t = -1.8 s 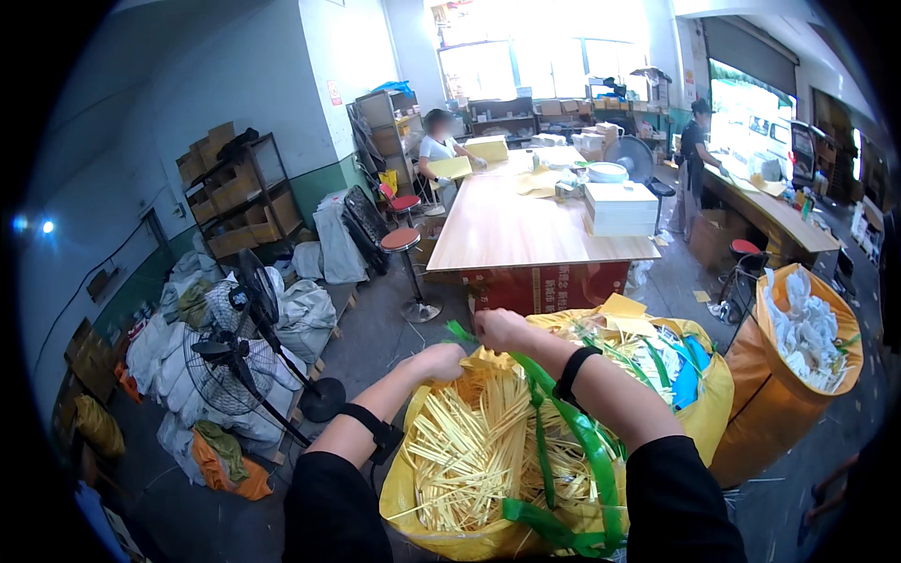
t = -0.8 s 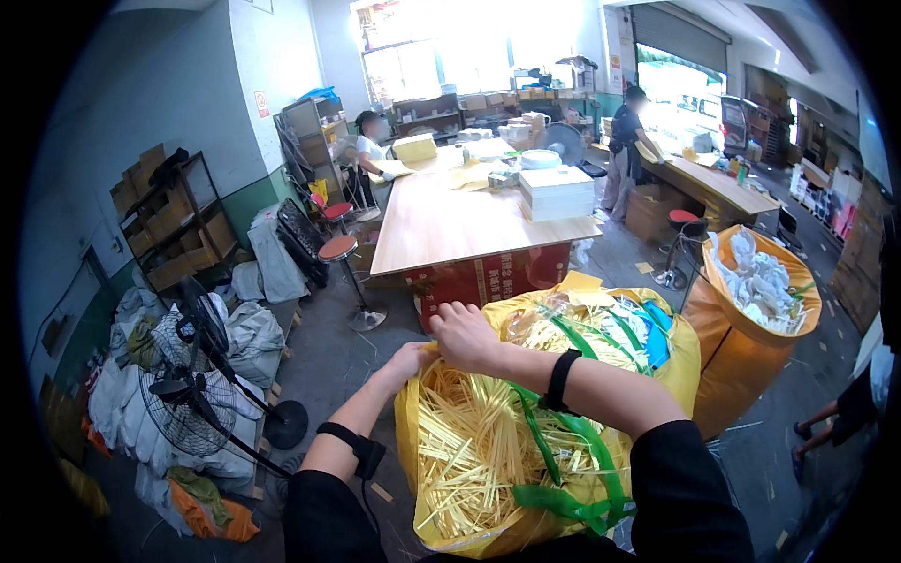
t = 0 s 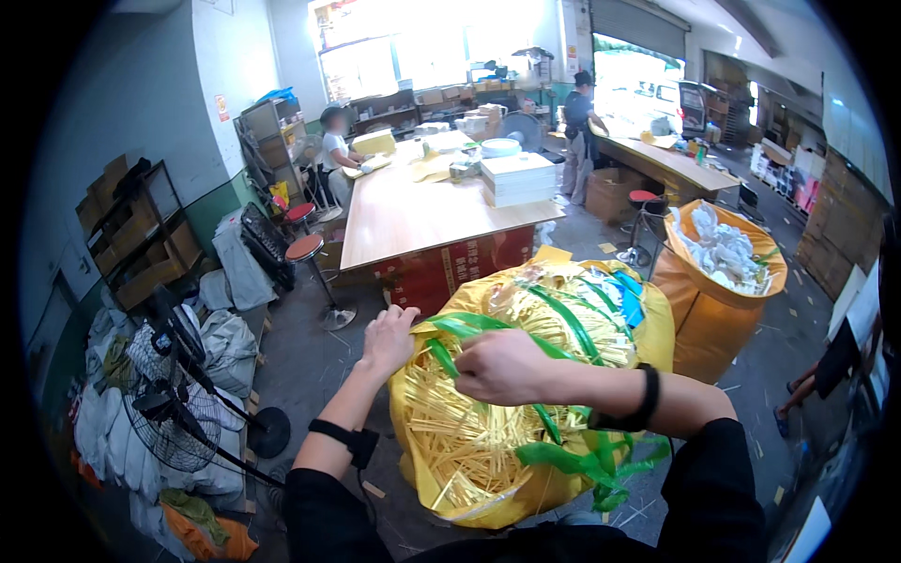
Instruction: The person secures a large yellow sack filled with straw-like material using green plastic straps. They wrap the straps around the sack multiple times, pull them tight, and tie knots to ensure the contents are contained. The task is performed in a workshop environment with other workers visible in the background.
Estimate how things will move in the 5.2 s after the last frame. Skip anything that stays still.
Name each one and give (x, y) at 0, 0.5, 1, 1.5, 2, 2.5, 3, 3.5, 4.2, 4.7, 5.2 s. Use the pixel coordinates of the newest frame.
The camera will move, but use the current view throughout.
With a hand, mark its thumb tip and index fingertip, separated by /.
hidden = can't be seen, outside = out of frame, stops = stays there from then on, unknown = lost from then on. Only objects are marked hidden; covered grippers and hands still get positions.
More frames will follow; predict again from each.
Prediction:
long green plastic strap: (486, 332) (603, 475) outside outside (486, 548) (450, 457) (447, 458) (420, 482) (418, 512) (420, 532) outside
left hand: (413, 331)/(420, 319) (529, 500)/(511, 499) outside outside (422, 416)/(446, 404) (416, 432)/(432, 434) (428, 445)/(430, 444) (437, 537)/(445, 531) outside outside outside
right hand: (464, 378)/(477, 377) (706, 456)/(707, 451) (501, 562)/(483, 545) outside outside/(522, 550) (467, 367)/(478, 382) (491, 393)/(505, 416) (453, 349)/(466, 366) (463, 375)/(473, 393) (472, 380)/(479, 392) (510, 508)/(509, 495)

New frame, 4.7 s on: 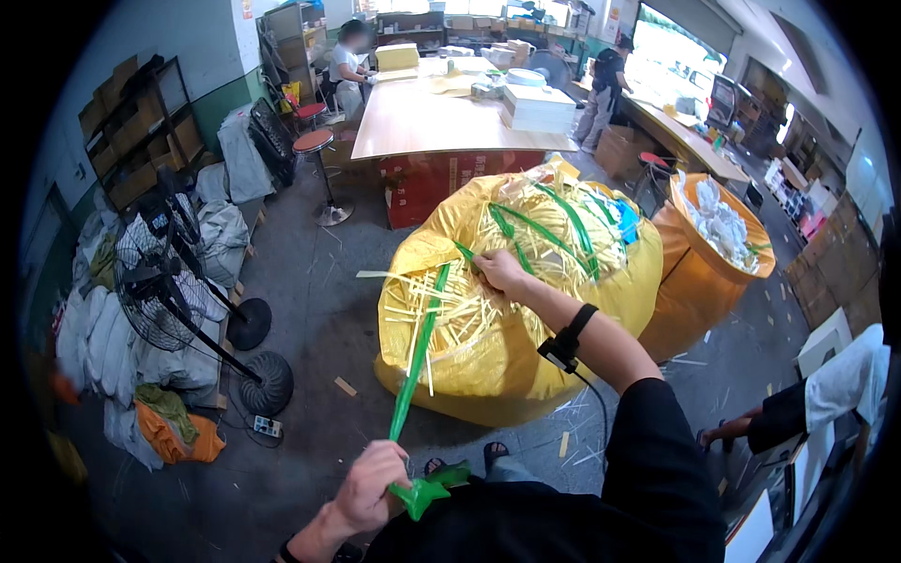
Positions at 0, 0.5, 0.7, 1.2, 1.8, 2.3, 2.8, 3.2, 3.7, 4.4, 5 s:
long green plastic strap: (408, 387) (489, 406) (510, 406) (625, 363) (644, 373) (512, 409) stops
left hand: (416, 487)/(408, 488) (538, 494)/(526, 494) (566, 482)/(563, 477) (559, 386)/(571, 355) (370, 290)/(377, 299) (375, 308)/(387, 308) (400, 306)/(395, 320) (393, 289)/(402, 294) (442, 336)/(422, 270) (450, 302)/(448, 276) (417, 300)/(427, 287)
right hand: (471, 258)/(475, 271) (501, 369)/(500, 359) (568, 422)/(521, 432) (720, 439)/(718, 442) (804, 473)/(804, 473) (618, 334)/(614, 310) (437, 342)/(422, 331) (477, 342)/(460, 286) (452, 314)/(447, 305) (457, 289)/(454, 279) (442, 338)/(436, 337)

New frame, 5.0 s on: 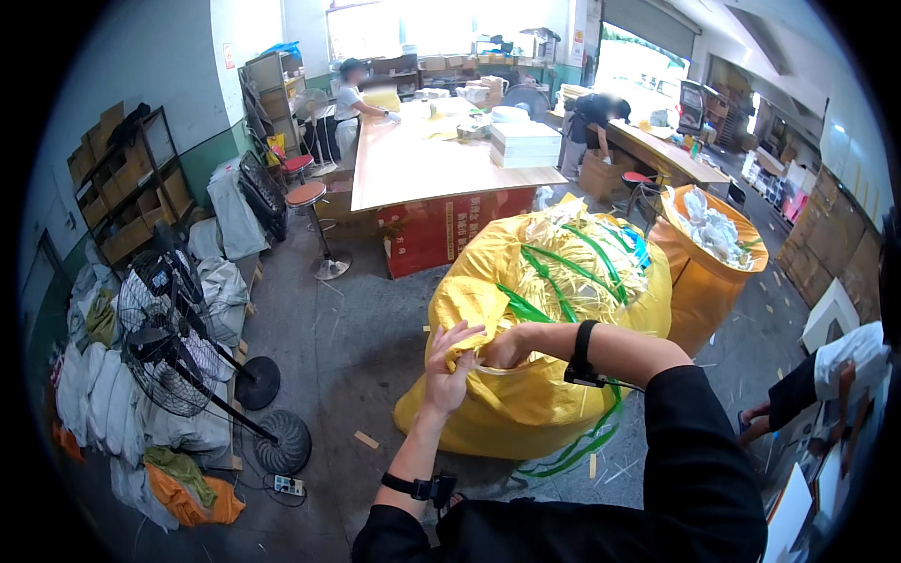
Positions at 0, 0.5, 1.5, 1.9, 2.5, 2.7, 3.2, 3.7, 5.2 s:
large yellow sack of paper strips: (542, 324) (534, 321) (533, 319) (541, 312) (553, 312) (557, 318) (560, 330) (558, 324) (571, 321)
long green plastic strap: (591, 436) (591, 436) (591, 436) (591, 436) (591, 436) (591, 436) (591, 436) (591, 436) (528, 316)
left hand: (479, 349)/(486, 336) (476, 365)/(480, 361) (456, 423)/(452, 426) (450, 414)/(452, 421) (482, 390)/(484, 399) (459, 356)/(455, 356) (505, 349)/(499, 353) (520, 377)/(494, 328) (496, 330)/(479, 334)
right hand: (490, 383)/(481, 382) (495, 384)/(489, 381) (497, 427)/(501, 404) (475, 406)/(481, 402) (461, 401)/(458, 392) (473, 377)/(476, 375) (501, 364)/(497, 352) (496, 360)/(500, 353) (470, 450)/(465, 445)

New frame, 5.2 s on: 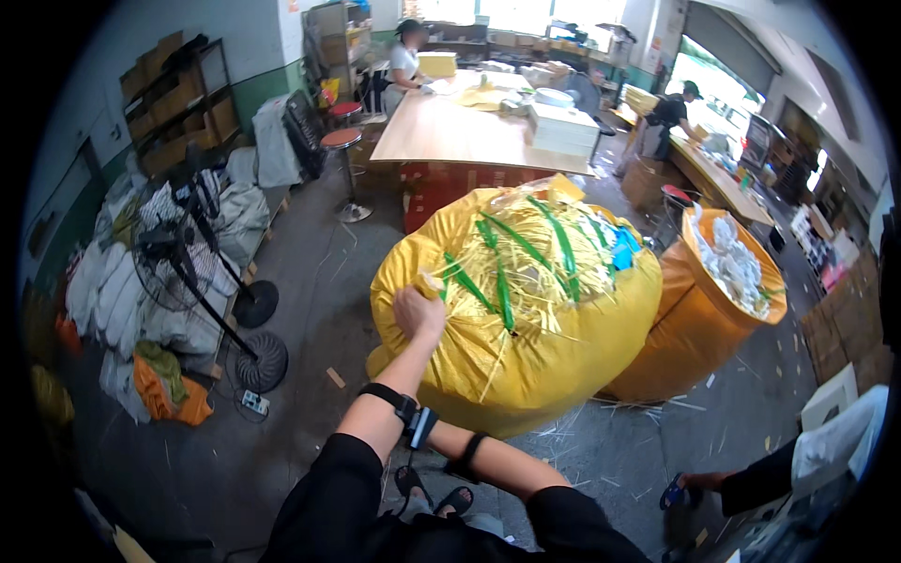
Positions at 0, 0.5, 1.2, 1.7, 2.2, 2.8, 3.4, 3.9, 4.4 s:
large yellow sack of paper strips: (514, 303) (484, 310) (501, 309) (518, 315) (512, 312) (508, 313) (509, 312) (509, 310) (487, 318)
long green plastic strap: (467, 286) (353, 380) (368, 289) (437, 322) (608, 383) (469, 325) (435, 369) (472, 283) (412, 420)
left hand: (431, 291)/(416, 292) (448, 296)/(435, 291) (437, 289)/(432, 288) (431, 282)/(418, 287) (442, 288)/(430, 292) (440, 288)/(430, 291) (433, 289)/(424, 292) (456, 299)/(442, 293) (463, 294)/(459, 295)
right hand: (377, 401)/(375, 395) (426, 348)/(419, 338) (468, 236)/(474, 257) (481, 335)/(474, 361) (737, 425)/(731, 432) (466, 340)/(484, 336) (426, 379)/(437, 393) (459, 417)/(461, 408) (425, 380)/(428, 374)

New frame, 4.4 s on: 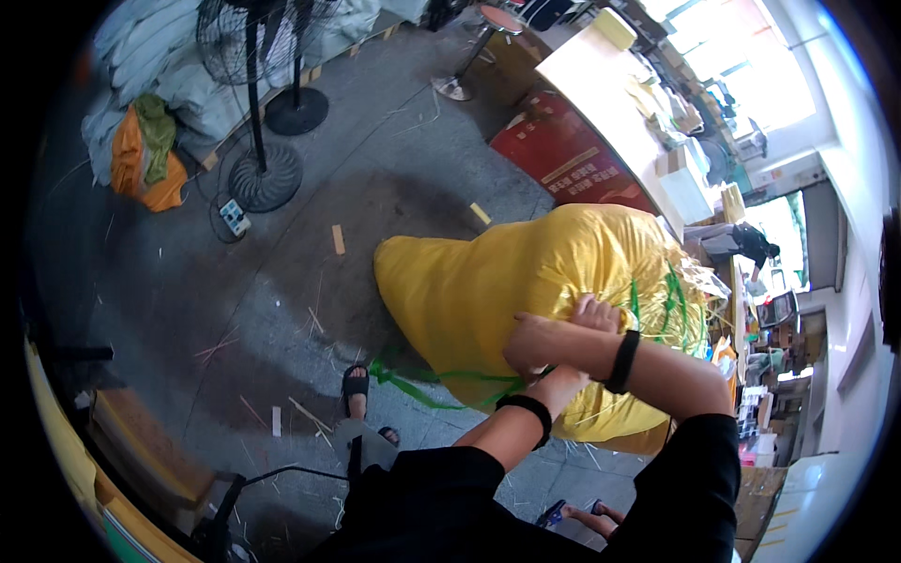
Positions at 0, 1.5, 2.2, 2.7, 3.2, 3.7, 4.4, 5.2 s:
large yellow sack of paper strips: (556, 310) (584, 320) (588, 325) (581, 320) stops
long green plastic strap: (450, 377) (589, 296) (604, 418) (609, 453) (686, 380) (631, 321) (592, 421) (529, 347)
left hand: (620, 326)/(613, 322) (578, 274)/(564, 269) (585, 319)/(584, 299) (613, 458)/(652, 442) (542, 360)/(533, 379) (523, 295)/(517, 307) (528, 292)/(520, 303) (545, 330)/(554, 328)
right hand: (528, 375)/(528, 366) (631, 363)/(626, 356) (662, 517)/(660, 515) (689, 552)/(684, 550) (801, 443)/(806, 432) (746, 343)/(745, 342) (670, 500)/(670, 497) (554, 344)/(554, 346)

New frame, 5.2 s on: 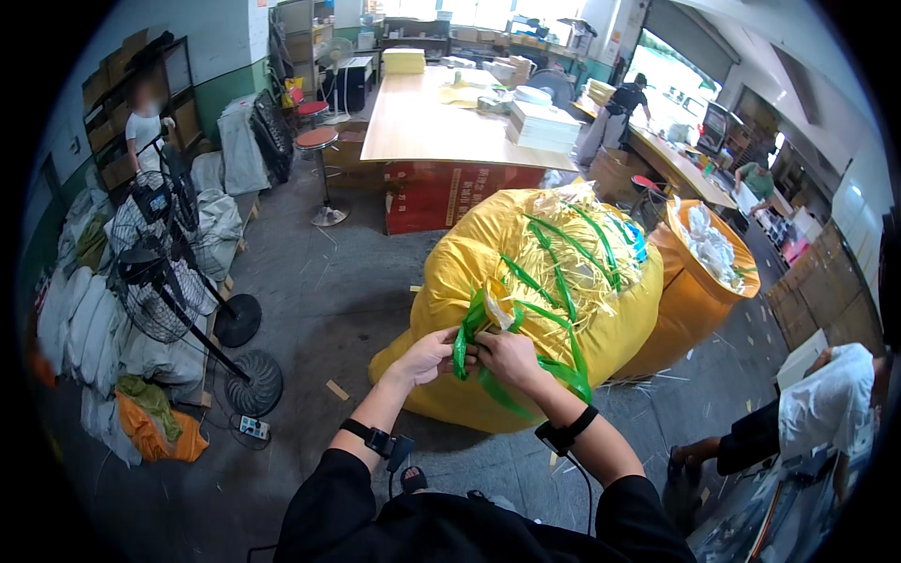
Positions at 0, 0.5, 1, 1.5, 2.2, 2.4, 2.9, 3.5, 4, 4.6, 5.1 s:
large yellow sack of paper strips: (532, 307) (532, 306) (526, 312) (537, 310) (562, 314) (562, 314) (546, 311) (545, 313) (554, 299) (555, 286) (558, 283)
long green plastic strap: (486, 359) (467, 353) (389, 418) (444, 411) (477, 439) (485, 419) (537, 408) (640, 392) (659, 380) (608, 210) (586, 198)
left hand: (463, 344)/(474, 336) (402, 385)/(402, 392) (265, 516)/(258, 513) (467, 351)/(456, 360) (475, 468)/(451, 464) (488, 356)/(465, 337) (466, 277)/(457, 284) (440, 269)/(435, 260) (443, 278)/(439, 279) (455, 312)/(440, 322) (487, 297)/(474, 292)
right hand: (479, 346)/(485, 347) (494, 306)/(513, 321) (498, 308)/(508, 285) (494, 295)/(506, 295) (488, 428)/(477, 405) (505, 424)/(509, 416) (548, 396)/(534, 418) (720, 396)/(712, 406) (736, 372)/(730, 398) (680, 149)/(675, 152) (638, 141)/(636, 146)

